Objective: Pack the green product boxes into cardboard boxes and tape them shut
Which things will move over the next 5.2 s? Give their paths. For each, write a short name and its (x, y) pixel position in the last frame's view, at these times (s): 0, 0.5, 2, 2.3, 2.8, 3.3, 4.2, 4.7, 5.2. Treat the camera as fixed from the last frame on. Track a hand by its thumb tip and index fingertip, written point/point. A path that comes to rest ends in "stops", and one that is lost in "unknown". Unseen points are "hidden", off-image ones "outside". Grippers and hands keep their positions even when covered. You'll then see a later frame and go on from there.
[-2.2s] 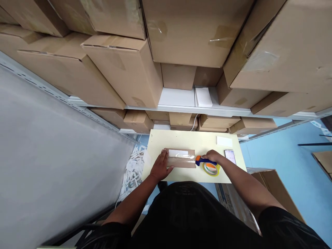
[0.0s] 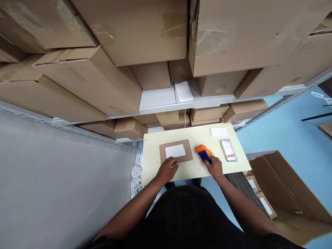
small cardboard box with white label: (176, 151) (177, 151) (180, 150) (174, 153) (171, 148) (171, 146) (170, 149) (174, 149) (175, 146)
orange and blue tape dispenser: (204, 154) (205, 167) (193, 177) (193, 164) (190, 153) hidden hidden (191, 145) (191, 176)
left hand: (178, 162)/(180, 163) (202, 154)/(198, 158) (179, 145)/(178, 138) (165, 172)/(167, 152) (176, 165)/(171, 149) (181, 163)/(173, 151) (177, 160)/(170, 146) (177, 167)/(175, 152) (182, 163)/(176, 150)
right hand: (205, 160)/(207, 160) (208, 167)/(207, 173) (197, 169)/(191, 172) (195, 156)/(190, 160) (192, 147)/(189, 152) unknown

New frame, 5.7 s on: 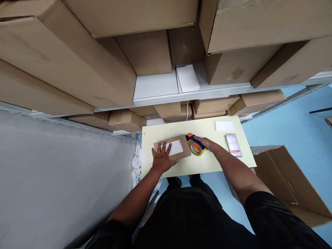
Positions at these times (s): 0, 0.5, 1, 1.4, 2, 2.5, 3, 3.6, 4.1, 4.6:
small cardboard box with white label: (173, 149) (177, 147) (178, 146) (178, 145) (178, 144) (179, 144) (177, 151) (179, 154) stops
orange and blue tape dispenser: (196, 145) (196, 166) (195, 142) (202, 177) (200, 174) (209, 155) (212, 156) (209, 156) (190, 125) (152, 83)
left hand: (177, 160)/(170, 143) (183, 159)/(174, 143) (182, 163)/(178, 146) (183, 162)/(178, 145) (183, 157)/(179, 145) (174, 135)/(172, 127) (167, 152)/(162, 147) (156, 158)/(157, 163) (149, 174)/(150, 176) (150, 183)/(149, 185)
right hand: (193, 136)/(194, 142) (202, 159)/(195, 163) (195, 135)/(194, 141) (202, 166)/(198, 173) (196, 169)/(201, 176) (206, 160)/(209, 157) unknown

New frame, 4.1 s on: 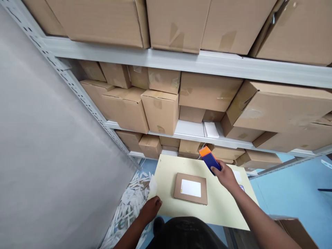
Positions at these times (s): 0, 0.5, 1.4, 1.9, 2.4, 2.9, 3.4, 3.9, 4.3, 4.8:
small cardboard box with white label: (191, 189) (191, 189) (193, 186) (194, 185) (193, 184) (193, 184) (193, 184) (193, 184) (192, 184) (222, 186)
orange and blue tape dispenser: (210, 160) (189, 125) stops
left hand: (161, 202)/(160, 206) (159, 213)/(157, 216) (179, 173)/(180, 177) (178, 182)/(178, 184) (174, 186)/(175, 188) (170, 188)/(170, 190) (175, 187)/(175, 188) (175, 188)/(174, 189) (183, 179)/(181, 181) (210, 180)/(209, 175)
right hand: (212, 167)/(212, 162) (190, 130)/(192, 126) unknown

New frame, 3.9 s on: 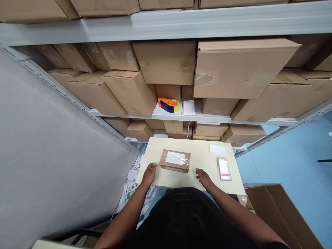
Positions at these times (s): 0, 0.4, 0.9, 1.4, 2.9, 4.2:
small cardboard box with white label: (175, 160) (174, 160) (196, 159) (269, 195) outside hidden
left hand: (155, 164)/(156, 165) (164, 156)/(165, 158) (183, 154)/(185, 151) (256, 180)/(252, 172) (276, 213)/(269, 212) outside
right hand: (197, 168)/(195, 172) (186, 160)/(186, 162) (211, 168)/(212, 164) (297, 225)/(290, 215) outside (176, 236)/(178, 230)

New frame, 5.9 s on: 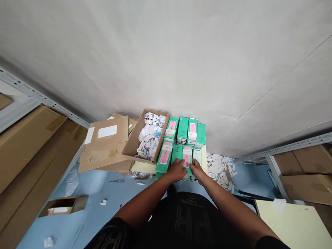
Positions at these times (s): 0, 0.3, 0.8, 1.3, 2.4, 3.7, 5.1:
green product box: (187, 158) (189, 159) (208, 162) (312, 243) outside outside outside
left hand: (186, 171)/(185, 161) (185, 167)/(182, 159) (203, 168)/(201, 156) (296, 226)/(283, 212) outside outside outside
right hand: (188, 163)/(189, 160) (189, 162)/(190, 159) (214, 166)/(212, 162) (283, 214)/(270, 211) outside outside outside

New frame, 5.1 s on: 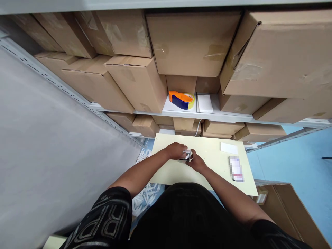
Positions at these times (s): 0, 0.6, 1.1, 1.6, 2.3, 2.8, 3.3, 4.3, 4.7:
green product box: (188, 156) (184, 158) (177, 160) (169, 166) (163, 184) stops
pink bottle: hidden (188, 157) (185, 157) (183, 157) (187, 149) (185, 151) (184, 152) (187, 155) (183, 148)
left hand: (185, 155)/(186, 152) (184, 157)/(184, 150) (182, 164)/(182, 150) (183, 167)/(183, 152) (188, 166)/(181, 147) (179, 164)/(181, 156) (177, 161)/(181, 154) (177, 157)/(189, 161) (178, 155)/(187, 155)
right hand: (187, 163)/(189, 151) (188, 164)/(189, 152) (185, 160)/(187, 156) (183, 160)/(186, 154) (199, 134)/(200, 135) (188, 144)/(187, 140) unknown

